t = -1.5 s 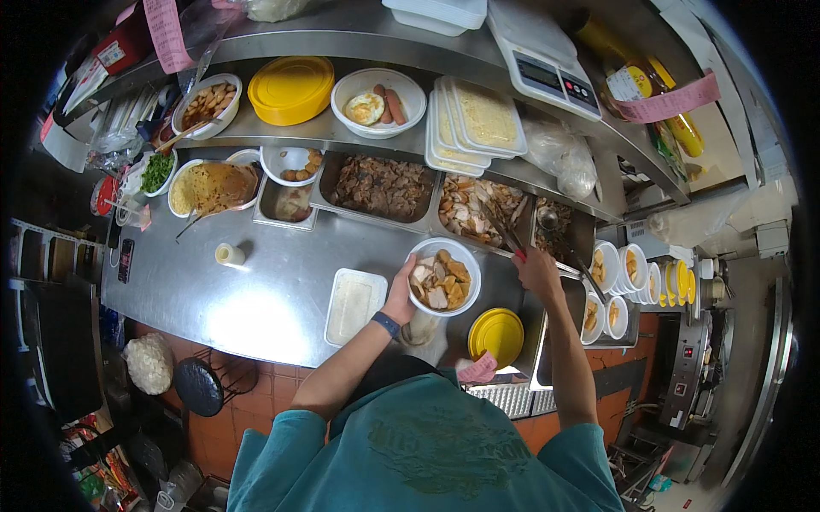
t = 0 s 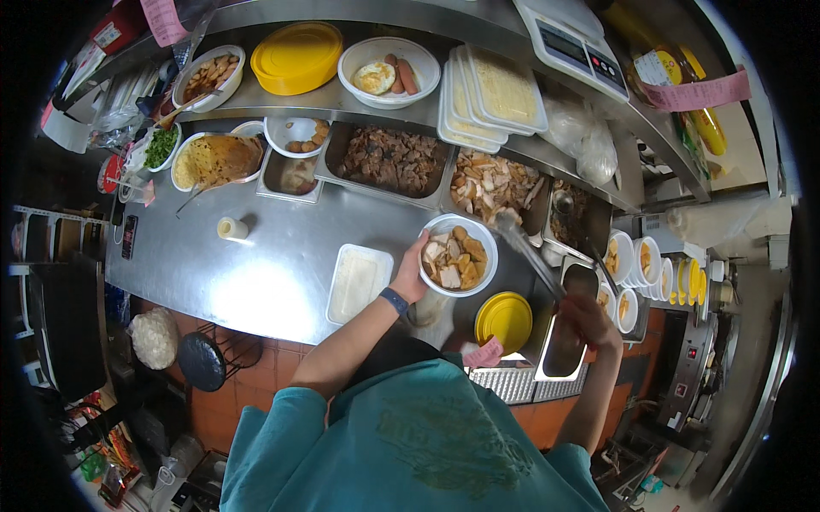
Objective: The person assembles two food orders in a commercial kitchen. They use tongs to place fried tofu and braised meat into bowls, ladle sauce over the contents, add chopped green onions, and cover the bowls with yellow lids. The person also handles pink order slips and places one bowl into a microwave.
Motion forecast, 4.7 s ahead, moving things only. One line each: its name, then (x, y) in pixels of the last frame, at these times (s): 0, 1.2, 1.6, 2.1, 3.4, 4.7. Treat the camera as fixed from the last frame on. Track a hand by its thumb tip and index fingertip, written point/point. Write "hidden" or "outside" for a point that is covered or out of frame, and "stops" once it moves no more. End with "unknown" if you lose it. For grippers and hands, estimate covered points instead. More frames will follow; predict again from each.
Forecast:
white bowl of fried tofu and meat: (457, 255) (448, 277) (426, 284) (388, 261) (359, 252) (341, 242)
red-handled metal tongs: (536, 261) (486, 327) (503, 333) (438, 322) (421, 282) (426, 185)
left hand: (426, 230)/(450, 235) (409, 262)/(428, 256) (383, 274)/(406, 265) (345, 245)/(375, 240) (317, 228)/(350, 229) (299, 228)/(327, 224)
right hand: (559, 301)/(553, 310) (519, 364)/(527, 349) (530, 366)/(538, 351) (479, 368)/(490, 354) (452, 333)/(471, 310) (438, 195)/(462, 199)

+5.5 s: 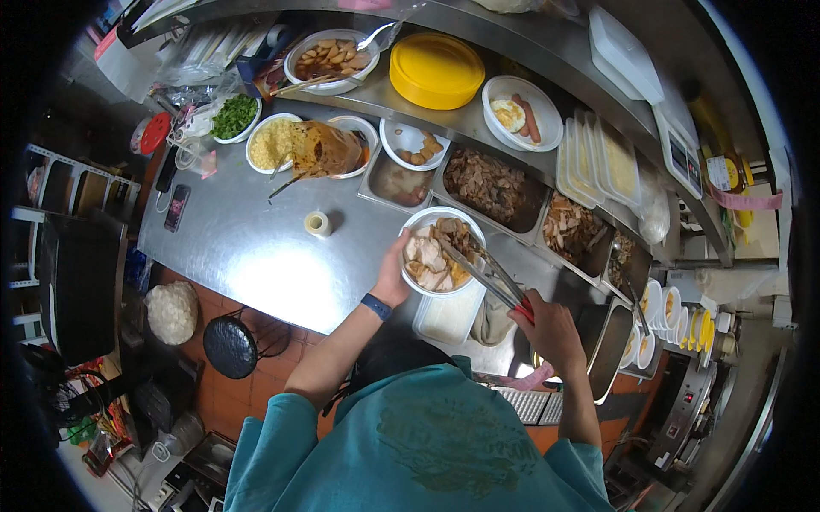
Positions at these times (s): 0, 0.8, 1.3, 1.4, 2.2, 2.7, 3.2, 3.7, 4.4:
red-handled metal tongs: (489, 274) (494, 203) (525, 231) (521, 252) (513, 264) (499, 200) (522, 219) (504, 287) (495, 287)
right hand: (513, 311)/(529, 305) (501, 210)/(516, 223) (547, 273)/(550, 280) (542, 295)/(545, 301) (531, 301)/(541, 303) (506, 207)/(519, 211) (536, 249)/(539, 255) (539, 330)/(542, 324) (510, 326)/(524, 315)

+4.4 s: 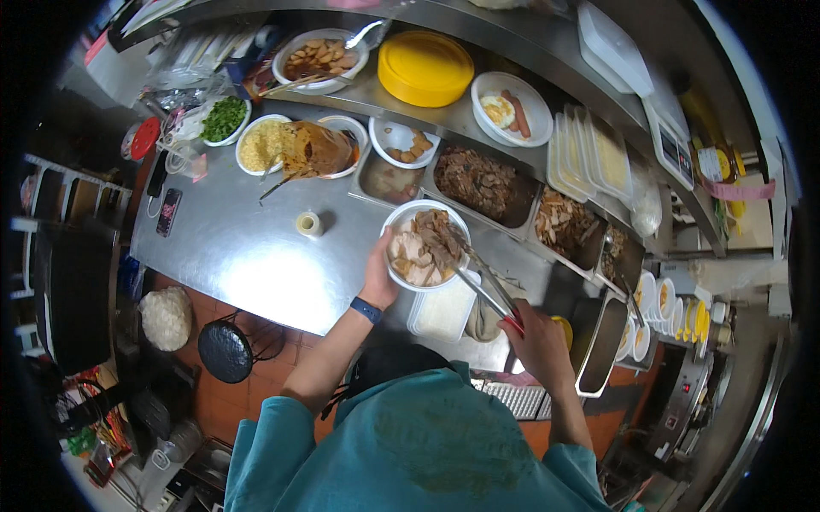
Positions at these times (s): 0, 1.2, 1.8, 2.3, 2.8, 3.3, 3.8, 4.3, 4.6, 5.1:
white bowl of fried tofu and meat: (425, 244) (434, 289) (312, 404) (245, 508) outside outside outside outside stops
red-handled metal tongs: (488, 283) (540, 261) (496, 190) hidden hidden hidden hidden hidden hidden hidden
left hand: (387, 227)/(410, 226) (387, 291)/(410, 273) (284, 432)/(289, 403) outside outside outside outside outside outside unknown
right hand: (504, 321)/(518, 310) (551, 274)/(540, 281) (511, 184)/(511, 182) (184, 426)/(194, 420) outside outside outside unknown

